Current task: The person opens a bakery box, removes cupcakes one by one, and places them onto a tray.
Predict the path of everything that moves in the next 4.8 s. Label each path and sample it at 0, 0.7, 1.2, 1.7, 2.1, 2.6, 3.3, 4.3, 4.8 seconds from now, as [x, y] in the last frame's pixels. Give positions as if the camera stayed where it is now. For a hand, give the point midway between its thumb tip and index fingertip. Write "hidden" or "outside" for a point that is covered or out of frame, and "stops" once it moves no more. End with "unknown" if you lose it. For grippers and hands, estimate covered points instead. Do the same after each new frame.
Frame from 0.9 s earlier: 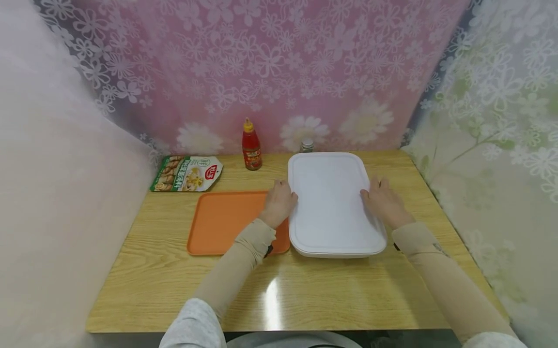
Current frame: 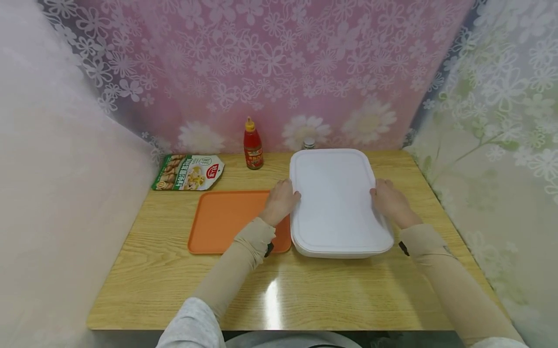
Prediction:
white plastic box lid: [338, 199] [362, 196] [384, 197] [405, 199] [421, 203] [433, 208] [439, 214] [415, 214] [405, 226]
left hand: [300, 187] [321, 179] [341, 181] [361, 183] [376, 188] [386, 196] [393, 204] [382, 207] [379, 221]
right hand: [380, 186] [404, 183] [429, 184] [456, 186] [476, 188] [487, 192] [492, 198] [460, 197] [445, 202]

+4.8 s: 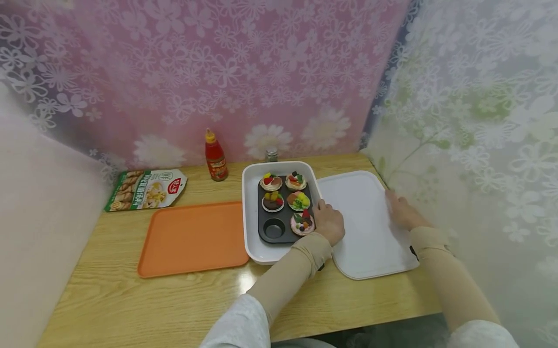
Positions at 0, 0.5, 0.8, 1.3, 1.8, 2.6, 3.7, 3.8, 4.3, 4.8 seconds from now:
cream cupcake with red, yellow and pink toppings: [271, 183] [271, 183] [271, 183] [271, 183] [271, 183] [271, 175] [268, 169] [268, 168] [263, 169] [244, 169]
left hand: [342, 220] [343, 214] [323, 197] [270, 181] [278, 176] [280, 180] [277, 170] [276, 167] [273, 169] [257, 169]

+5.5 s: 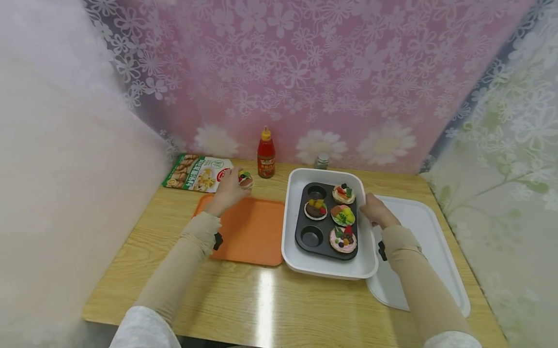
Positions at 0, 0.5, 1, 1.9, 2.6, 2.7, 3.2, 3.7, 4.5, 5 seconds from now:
cream cupcake with red, yellow and pink toppings: [243, 180] [216, 190] [214, 197] stops
left hand: [253, 179] [225, 188] [222, 194] [279, 163] [325, 193] [327, 196] [327, 208] stops

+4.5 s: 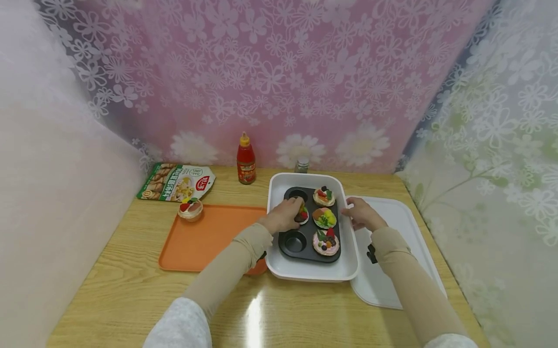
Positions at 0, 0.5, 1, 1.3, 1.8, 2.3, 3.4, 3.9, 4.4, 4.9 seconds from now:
chocolate cupcake with fruit: [299, 214] [299, 211] [295, 202] [281, 192] [247, 187] [225, 196] [220, 206] stops
left hand: [308, 216] [307, 212] [303, 202] [289, 192] [257, 187] [237, 195] [230, 205] [239, 194] [282, 181] [323, 193]

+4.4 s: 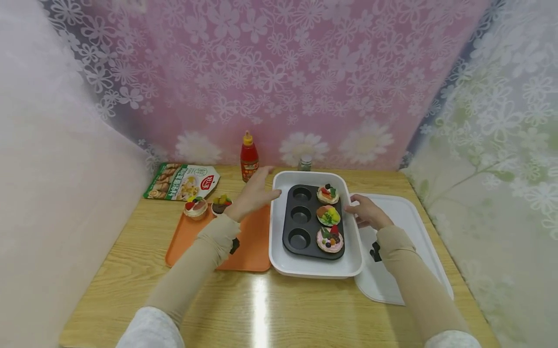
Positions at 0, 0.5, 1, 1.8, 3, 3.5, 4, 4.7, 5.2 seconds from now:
pink frosted cupcake with berries: [330, 240] [330, 240] [330, 240] [331, 240] [331, 240] [332, 235] [317, 214] [271, 193] [255, 196]
left hand: [285, 179] [325, 191] [341, 222] [340, 242] [340, 244] [344, 236] [327, 212] [281, 188] [264, 192]

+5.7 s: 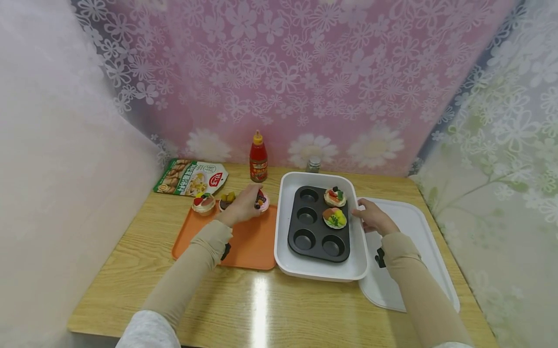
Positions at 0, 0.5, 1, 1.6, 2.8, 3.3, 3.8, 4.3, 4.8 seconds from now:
left hand: [269, 198] [269, 201] [269, 200] [284, 177] [345, 207] [346, 218] stops

